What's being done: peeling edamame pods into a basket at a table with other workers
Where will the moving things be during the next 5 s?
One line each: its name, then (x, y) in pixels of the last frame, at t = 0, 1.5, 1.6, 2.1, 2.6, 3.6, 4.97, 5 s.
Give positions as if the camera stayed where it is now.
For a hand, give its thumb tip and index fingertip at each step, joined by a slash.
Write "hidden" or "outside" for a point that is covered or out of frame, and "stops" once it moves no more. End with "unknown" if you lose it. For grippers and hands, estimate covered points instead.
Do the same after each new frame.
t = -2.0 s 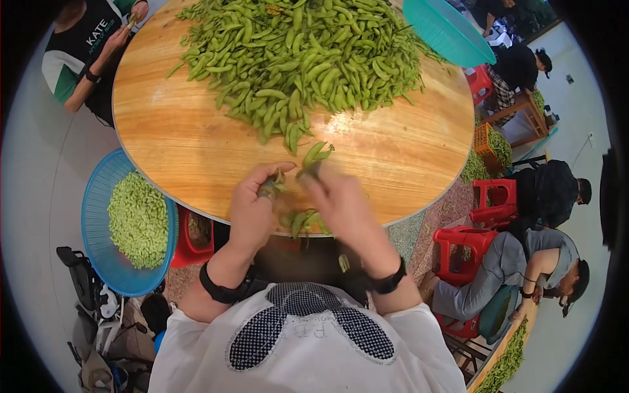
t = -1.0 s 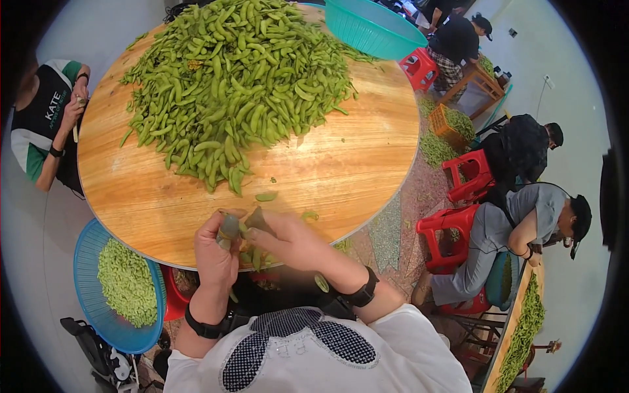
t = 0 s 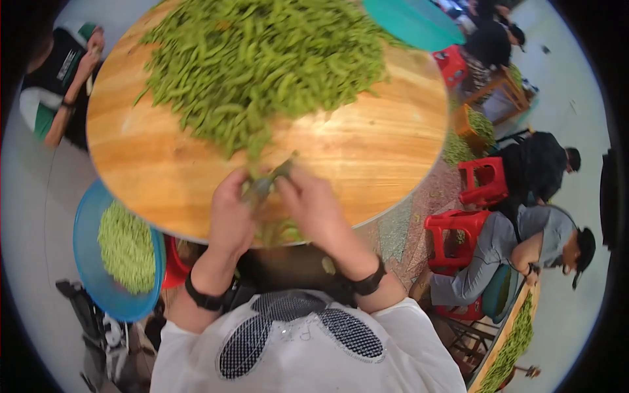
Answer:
left hand: (264, 182)/(266, 169) (213, 180)/(215, 170) (228, 183)/(231, 170) (253, 179)/(257, 167) (264, 192)/(262, 183) (274, 212)/(281, 192) (236, 190)/(234, 167) (238, 189)/(235, 165)
right hand: (278, 186)/(278, 183) (259, 179)/(274, 170) (260, 163)/(277, 152) (288, 180)/(283, 187) (285, 195)/(282, 209) (285, 187)/(286, 193) (250, 156)/(271, 153) (255, 156)/(273, 153)

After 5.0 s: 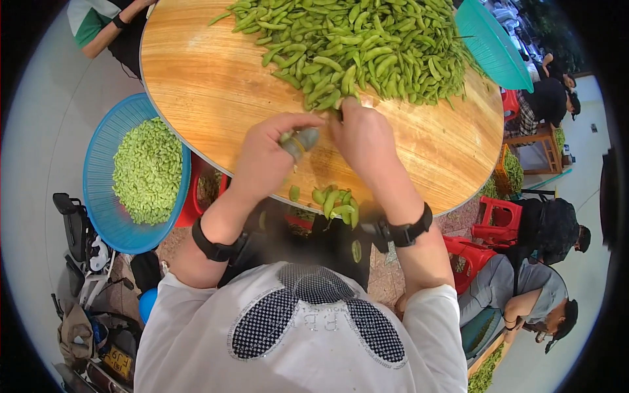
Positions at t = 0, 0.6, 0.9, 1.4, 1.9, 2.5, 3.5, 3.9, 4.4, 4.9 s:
green edamame pod: (337, 104) (347, 158) (347, 165) (339, 155) (345, 147) (357, 183) hidden hidden hidden hidden
green edamame pod: hidden hidden hidden hidden hidden hidden (328, 136) (335, 146) (343, 155) (354, 152)
handful of shelled edamame beans: (284, 134) (315, 148) (315, 152) (323, 157) (321, 154) (317, 149) (301, 146) (313, 153) (329, 161) hidden
left hand: (313, 145)/(318, 120) (336, 151)/(341, 135) (342, 155)/(341, 145) (352, 174)/(345, 160) (341, 156)/(351, 136) (333, 160)/(339, 152) (329, 153)/(329, 144) (337, 162)/(335, 155) (354, 171)/(350, 161) (352, 153)/(362, 144)
right hand: (332, 119)/(351, 123) (365, 160)/(357, 172) (360, 168)/(345, 171) (354, 177)/(353, 181) (361, 163)/(349, 163) (380, 166)/(377, 165) (355, 164)/(338, 165) (352, 171)/(347, 184) (355, 175)/(348, 178) (365, 163)/(357, 166)

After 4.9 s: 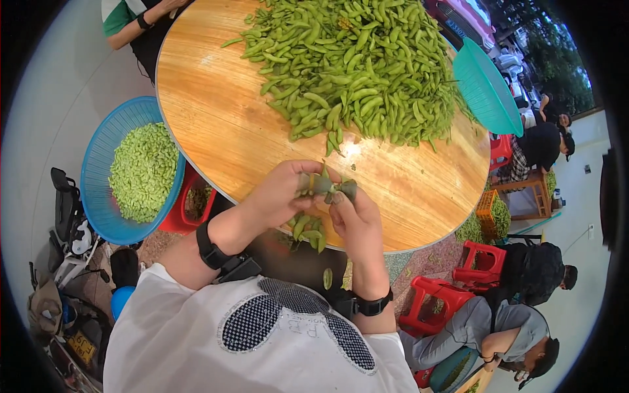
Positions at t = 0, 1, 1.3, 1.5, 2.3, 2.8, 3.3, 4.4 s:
green edamame pod: (329, 183) (336, 180) (340, 170) (334, 173) hidden hidden hidden hidden
green edamame pod: hidden hidden hidden hidden hidden hidden (341, 143) (327, 170)
left hand: (327, 183)/(337, 177) (332, 186)/(344, 176) (332, 182)/(343, 165) (320, 181)/(334, 167) (310, 203)/(326, 177) (205, 143)/(210, 128) (117, 149)/(116, 135) (320, 170)/(329, 166)
right hand: (339, 194)/(331, 197) (336, 186)/(337, 179) (342, 178)/(339, 174) (336, 181)/(334, 181) (321, 182)/(317, 169) (313, 193)/(312, 186) (347, 152)/(359, 152) (334, 183)/(327, 191)

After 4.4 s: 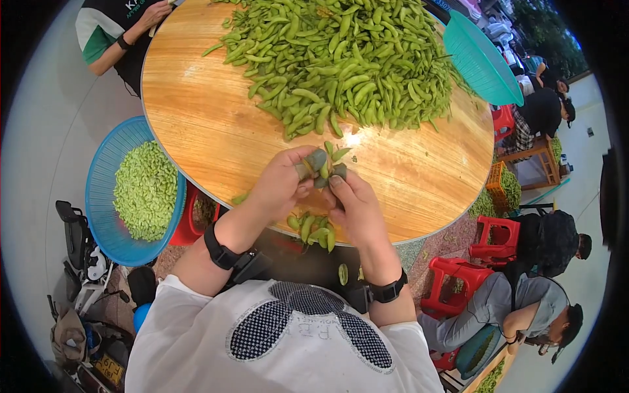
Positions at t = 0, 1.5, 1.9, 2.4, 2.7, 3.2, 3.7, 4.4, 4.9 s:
green edamame pod: hidden hidden hidden hidden hidden hidden hidden (322, 147) (306, 175)
left hand: (319, 167)/(327, 162) (280, 159)/(289, 155) (302, 166)/(311, 155) (308, 173)/(313, 164) (306, 181)/(309, 176) (309, 189)/(309, 183) (306, 196)/(314, 181) (299, 184)/(309, 159) (294, 161)/(296, 157)
right hand: (335, 178)/(329, 187) (332, 158)/(350, 158) (336, 150)/(348, 152) (327, 188)/(317, 195) (320, 189)/(315, 201) (318, 191)/(319, 200) (321, 193)/(313, 199) (329, 150)/(339, 149) (315, 184)/(310, 197)

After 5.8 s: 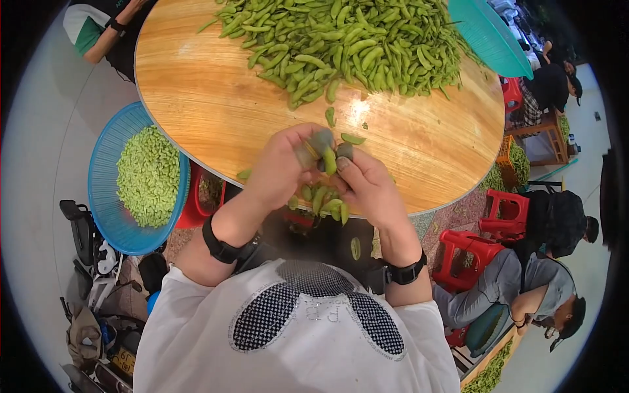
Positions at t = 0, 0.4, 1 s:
green edamame pod: (329, 160) (322, 135) hidden
left hand: (327, 153)/(331, 149) (321, 146)/(329, 126) (306, 143)/(303, 106)
right hand: (338, 163)/(329, 173) (335, 154)/(338, 152) (328, 119)/(334, 127)

